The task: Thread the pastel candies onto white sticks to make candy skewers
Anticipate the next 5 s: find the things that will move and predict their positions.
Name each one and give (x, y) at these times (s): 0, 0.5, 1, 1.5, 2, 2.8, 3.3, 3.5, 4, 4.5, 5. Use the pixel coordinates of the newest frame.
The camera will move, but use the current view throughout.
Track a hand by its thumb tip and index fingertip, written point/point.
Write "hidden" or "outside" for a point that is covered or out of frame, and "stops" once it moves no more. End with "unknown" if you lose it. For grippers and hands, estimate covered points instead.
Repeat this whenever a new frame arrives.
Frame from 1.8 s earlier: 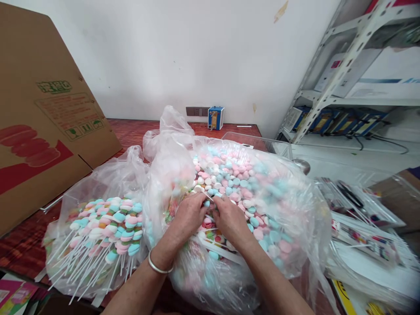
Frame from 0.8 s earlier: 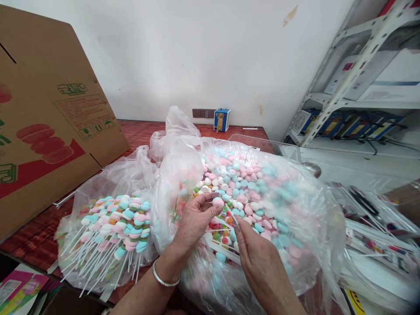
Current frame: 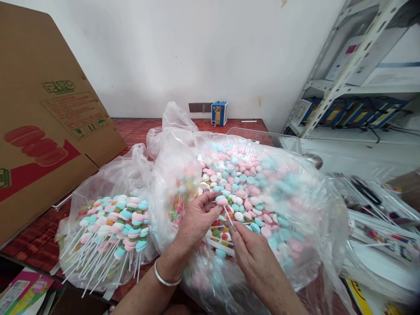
white stick skewer with pink-bottomed candy stack: (228, 216) (229, 216) (233, 216) (220, 211) (215, 206) (213, 208) (211, 209) (209, 208) (226, 215) (239, 223) (252, 208)
pink candy: (221, 200) (227, 211) hidden hidden hidden hidden hidden hidden hidden hidden hidden
small gummy ring: hidden hidden hidden hidden (196, 196) (193, 202) (197, 200) (202, 199) (221, 207) hidden hidden
left hand: (228, 204)/(223, 196) (229, 214)/(232, 204) (187, 196)/(195, 192) (199, 200)/(203, 200) (195, 199)/(203, 201) (193, 202)/(195, 202) (198, 200)/(202, 197) (200, 195)/(200, 193) (219, 198)/(226, 202) (238, 213)/(246, 214) (238, 206)/(244, 208)
right hand: (230, 228)/(224, 238) (229, 221)/(224, 234) (238, 220)/(236, 225) (230, 218)/(228, 222) (224, 213)/(220, 216) (216, 209)/(217, 220) (214, 211)/(212, 219) (213, 214)/(206, 218) (231, 231)/(223, 224) (237, 227)/(231, 243) (256, 221)/(251, 221)

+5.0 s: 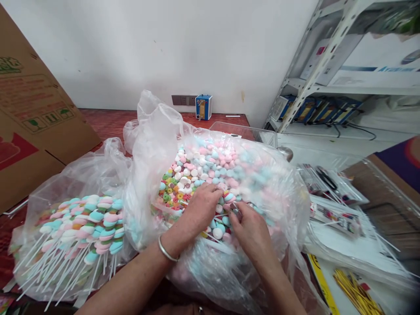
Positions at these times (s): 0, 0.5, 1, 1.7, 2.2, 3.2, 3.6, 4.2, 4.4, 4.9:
white stick skewer with pink-bottomed candy stack: (230, 199) (235, 194) (231, 194) (222, 216) (223, 216) (213, 210) (211, 217) (205, 205) (202, 204) (197, 203)
pink and white candy: hidden (223, 196) (225, 199) (211, 189) (215, 192) (207, 197) (206, 206) (199, 198) (196, 198) (190, 196)
left hand: (218, 198)/(224, 200) (226, 196)/(224, 197) (230, 205)/(229, 195) (216, 190)/(213, 185) (218, 196)/(217, 189) (199, 184)/(209, 183) (207, 192)/(216, 204) (183, 189)/(184, 180) (166, 189)/(174, 184) (174, 188)/(177, 185)
right hand: (234, 211)/(229, 211) (232, 201)/(232, 205) (228, 202)/(227, 210) (226, 228)/(215, 235) (225, 227)/(215, 232) (215, 220)/(213, 232) (217, 236)/(213, 238) (209, 212)/(213, 226) (205, 210)/(210, 222) (201, 208)/(205, 222)

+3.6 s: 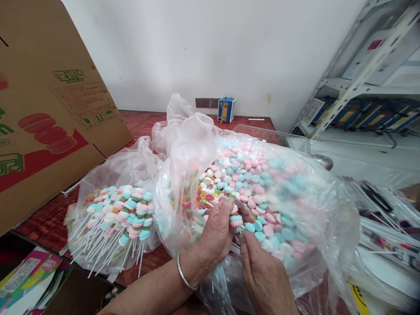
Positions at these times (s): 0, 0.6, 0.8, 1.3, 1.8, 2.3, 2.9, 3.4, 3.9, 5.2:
white stick skewer with pink-bottomed candy stack: (236, 221) (229, 209) (225, 207) (220, 205) (221, 206) (222, 208) (233, 214) (240, 200) (231, 184) (238, 195)
pink and white candy: (233, 209) (223, 201) (219, 200) (214, 197) (214, 197) (216, 198) (228, 205) (236, 193) hidden hidden
orange gummy ring: hidden hidden hidden (197, 187) (202, 183) (207, 186) (224, 199) (234, 187) (224, 172) (235, 177)
left hand: (236, 195)/(243, 209) (209, 190)/(209, 181) (191, 187)/(198, 183) (198, 188)/(201, 185) (206, 185)/(203, 181) (211, 187)/(209, 184) (219, 205)/(226, 195) (211, 194)/(219, 178) (210, 182)/(212, 178) (230, 187)/(229, 184)
right hand: (241, 242)/(236, 243) (233, 216)/(236, 231) (228, 214)/(232, 227) (225, 211)/(228, 226) (227, 213)/(230, 231) (227, 215)/(229, 233) (239, 223)/(233, 236) (243, 208)/(236, 218) (233, 193)/(228, 192) (227, 203)/(224, 199)

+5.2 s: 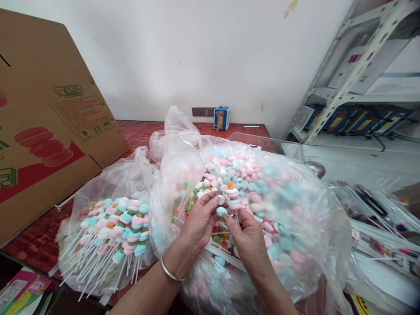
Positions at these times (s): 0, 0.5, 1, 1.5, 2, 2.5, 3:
white stick skewer with pink-bottomed candy stack: (234, 204) (242, 201) (237, 214) (232, 231) (231, 228) (223, 223) (224, 235)
orange gummy ring: (230, 186) (241, 181) (230, 194) (222, 213) (223, 212) (219, 210) hidden
left hand: (226, 197)/(225, 194) (233, 208)/(233, 199) (224, 205)/(223, 195) (220, 206)/(220, 194) (220, 211)/(224, 197) (210, 195)/(216, 188) (212, 197)/(220, 200)
right hand: (223, 213)/(221, 209) (231, 207)/(228, 203) (234, 223)/(232, 238) (233, 241)/(232, 262) (234, 239)/(229, 258) (223, 235)/(221, 250) (226, 260)/(222, 249)

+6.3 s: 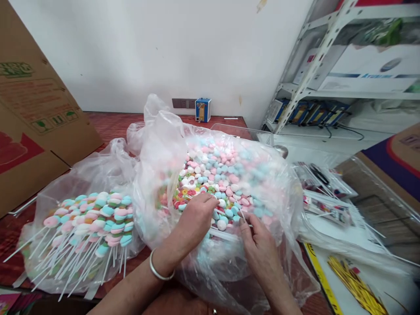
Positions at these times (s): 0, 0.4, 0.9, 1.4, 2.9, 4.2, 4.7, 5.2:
white stick skewer with white and blue candies: (243, 217) (247, 212) (237, 199) (236, 206) (221, 216) (206, 198) (203, 195) (192, 200)
left hand: (213, 205)/(223, 206) (222, 202)/(230, 202) (225, 205)/(223, 202) (227, 211)/(226, 203) (218, 204)/(213, 198) (185, 192)/(187, 193) (179, 188)/(182, 187) (158, 192)/(160, 189)
right hand: (242, 220)/(236, 219) (244, 213)/(239, 210) (237, 206)/(237, 207) (228, 210)/(228, 213) (224, 230)/(218, 242) (214, 204)/(212, 208) (215, 202)/(211, 206) (205, 205)/(200, 209)

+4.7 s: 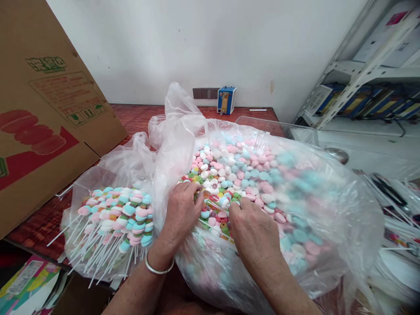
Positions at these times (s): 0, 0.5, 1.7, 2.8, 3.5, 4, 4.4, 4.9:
white stick skewer with white and blue candies: (228, 204) (214, 208) (212, 207) (227, 213) (233, 219) (242, 208) (238, 211) (226, 181)
green gummy ring: hidden hidden (191, 194) (220, 203) (228, 208) hidden hidden hidden
left hand: (201, 192)/(203, 192) (178, 195)/(180, 191) (193, 194)/(194, 192) (221, 203)/(217, 198) (230, 203)/(230, 206) (209, 192)/(217, 189) (203, 189)/(205, 185) (206, 185)/(206, 181)
right hand: (241, 214)/(237, 218) (230, 216)/(224, 220) (219, 210)/(220, 224) (230, 217)/(229, 236) (241, 233)/(231, 230) (249, 214)/(247, 225) (246, 217)/(245, 227) (225, 186)/(225, 187)

